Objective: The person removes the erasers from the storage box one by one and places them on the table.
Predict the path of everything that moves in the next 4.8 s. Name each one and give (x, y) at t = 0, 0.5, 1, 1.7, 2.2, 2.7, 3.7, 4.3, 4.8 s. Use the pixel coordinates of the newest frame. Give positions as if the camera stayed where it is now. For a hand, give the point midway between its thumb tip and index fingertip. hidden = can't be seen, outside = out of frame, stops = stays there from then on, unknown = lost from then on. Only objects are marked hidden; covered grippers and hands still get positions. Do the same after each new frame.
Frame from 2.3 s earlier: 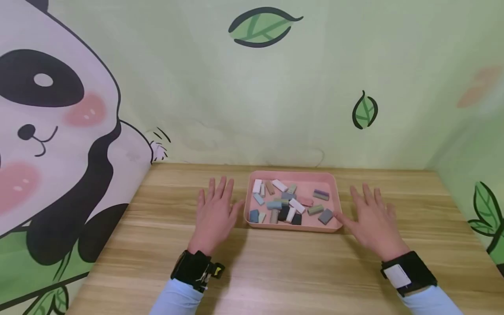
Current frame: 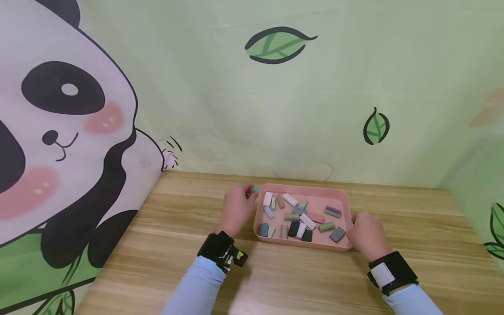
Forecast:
blue eraser: (254, 190) (243, 200) (242, 206) stops
blue and green eraser: (291, 217) (291, 217) (291, 217) (291, 217) (291, 217) (291, 217) (297, 218) (282, 205) (241, 193)
left hand: (254, 189) (242, 196) (240, 198) (236, 193) (268, 190) (288, 208) (289, 212) (277, 202) (239, 189)

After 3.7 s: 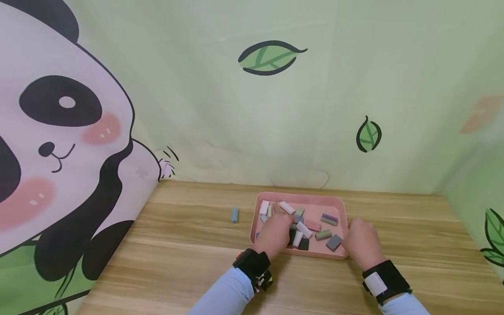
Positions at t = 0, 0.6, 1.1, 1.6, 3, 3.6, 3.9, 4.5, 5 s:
blue and green eraser: (293, 226) (278, 213) (237, 200) (225, 208) hidden (221, 214) stops
left hand: (286, 220) (273, 209) (236, 197) (223, 204) (229, 196) (276, 216) (278, 231) stops

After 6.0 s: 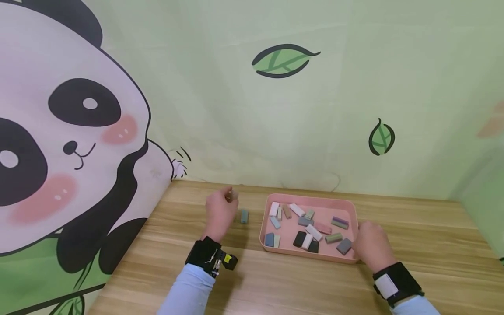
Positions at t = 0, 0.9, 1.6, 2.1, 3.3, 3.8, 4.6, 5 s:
grayish tan eraser: (230, 195) (220, 208) (221, 210) stops
left hand: (235, 189) (221, 202) (223, 205) (222, 202) (290, 216) (295, 228) stops

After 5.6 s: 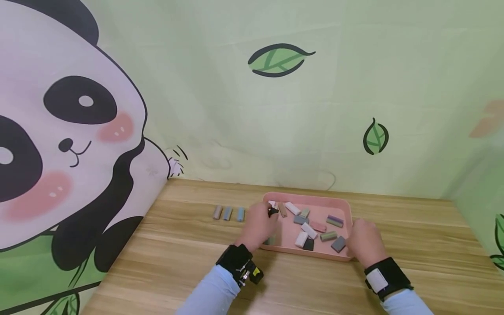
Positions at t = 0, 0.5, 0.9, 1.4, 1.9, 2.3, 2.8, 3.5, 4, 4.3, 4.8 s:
black eraser: (272, 211) (232, 200) (207, 199) (205, 206) (207, 206) (208, 208) (208, 210) stops
left hand: (271, 209) (233, 196) (211, 195) (207, 201) (209, 203) (210, 204) (215, 195) (259, 196) (289, 215) (297, 226) (301, 235)

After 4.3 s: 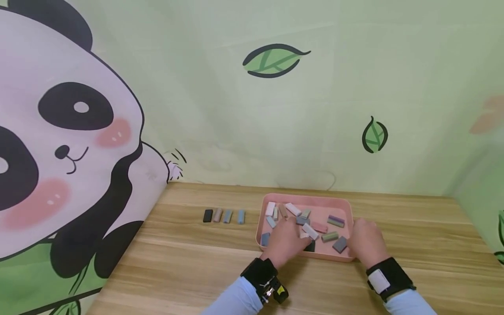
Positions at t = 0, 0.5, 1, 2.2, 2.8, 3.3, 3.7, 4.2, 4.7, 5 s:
white eraser: (304, 239) (306, 237) (307, 237) (276, 215) (236, 206) (212, 204) (201, 203) (198, 209) stops
left hand: (298, 227) (302, 235) (301, 235) (274, 211) (236, 199) (213, 198) (202, 199) (201, 205) stops

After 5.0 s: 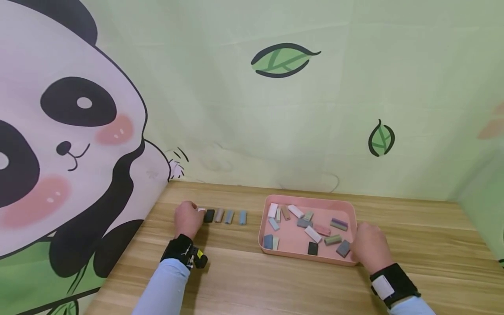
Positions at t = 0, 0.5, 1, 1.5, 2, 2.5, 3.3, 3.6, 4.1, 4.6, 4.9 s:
black eraser: (313, 249) (313, 249) (313, 249) (313, 249) (314, 245) (310, 244) (294, 233) (275, 214) (249, 215) (241, 228) (241, 230)
left hand: (202, 205) (220, 193) (267, 205) (306, 236) (308, 243) (303, 240) (289, 229) (273, 209) (249, 209) (242, 224) (238, 229)

